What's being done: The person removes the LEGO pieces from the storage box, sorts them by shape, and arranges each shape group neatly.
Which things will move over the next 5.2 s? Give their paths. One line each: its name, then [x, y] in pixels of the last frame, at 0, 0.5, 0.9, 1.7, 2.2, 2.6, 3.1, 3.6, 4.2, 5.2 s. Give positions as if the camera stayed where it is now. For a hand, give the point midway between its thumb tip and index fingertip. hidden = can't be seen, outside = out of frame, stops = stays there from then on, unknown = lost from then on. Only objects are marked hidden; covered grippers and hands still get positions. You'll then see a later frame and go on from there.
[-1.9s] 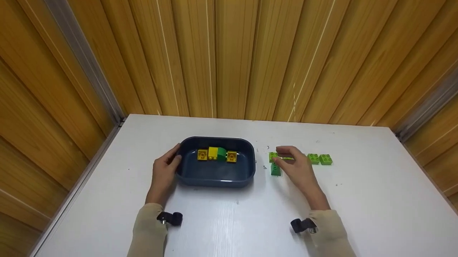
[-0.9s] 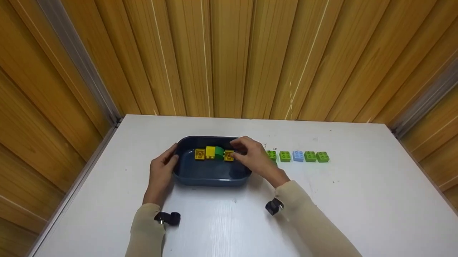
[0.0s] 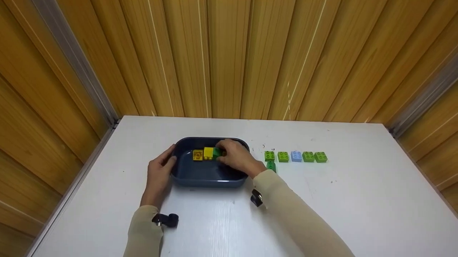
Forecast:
dark green LEGO brick: [217, 153] [216, 155] [215, 156] [217, 153] [237, 156] [252, 157] [265, 158] [285, 159] [288, 166] [288, 175]
right hand: [220, 155] [220, 157] [220, 157] [221, 156] [241, 158] [258, 159] [270, 158] [288, 158] [292, 164] [294, 171]

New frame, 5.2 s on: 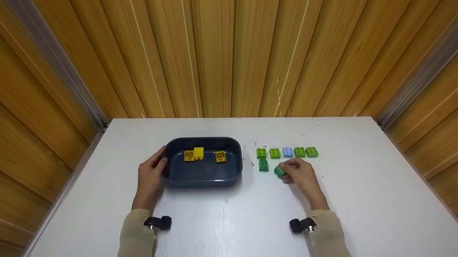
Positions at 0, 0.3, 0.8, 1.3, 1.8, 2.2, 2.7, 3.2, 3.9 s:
right hand: [286, 167] [289, 164] [287, 168] [285, 166] [284, 168] [284, 167] [284, 167] [281, 158] [247, 148]

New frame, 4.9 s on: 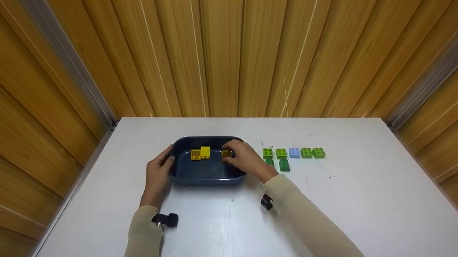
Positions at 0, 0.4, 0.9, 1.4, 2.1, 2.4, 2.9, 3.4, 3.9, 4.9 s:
yellow LEGO brick: [226, 155] [226, 155] [222, 158] [222, 152] [241, 149] [252, 151] [272, 154] [286, 155] [294, 158] [299, 162]
right hand: [227, 156] [224, 159] [225, 158] [225, 155] [243, 151] [256, 153] [274, 154] [288, 157] [296, 160] [302, 164]

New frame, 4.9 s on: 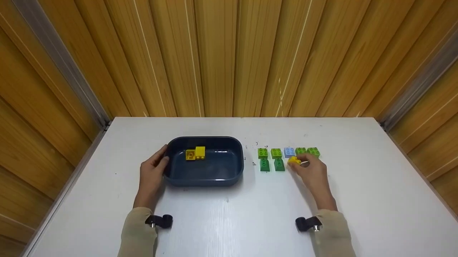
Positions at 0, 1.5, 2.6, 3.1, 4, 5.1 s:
right hand: [297, 164] [296, 166] [293, 155] [257, 150] [213, 154] [204, 154]

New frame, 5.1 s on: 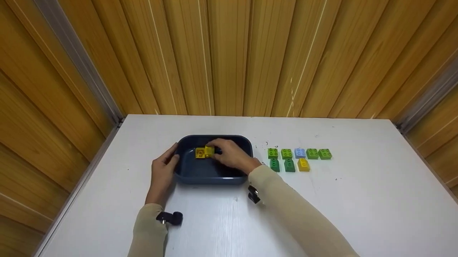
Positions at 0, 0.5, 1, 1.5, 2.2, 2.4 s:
yellow LEGO brick: [209, 151] [210, 154] [211, 157] [211, 156] [234, 156] [245, 157]
right hand: [213, 153] [212, 156] [212, 160] [215, 159] [239, 160] [250, 160]

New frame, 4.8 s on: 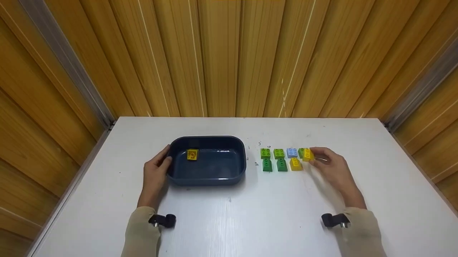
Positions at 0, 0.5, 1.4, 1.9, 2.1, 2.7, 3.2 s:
right hand: [315, 157] [314, 163] [315, 166] [316, 166] [316, 166] [318, 160] [297, 151]

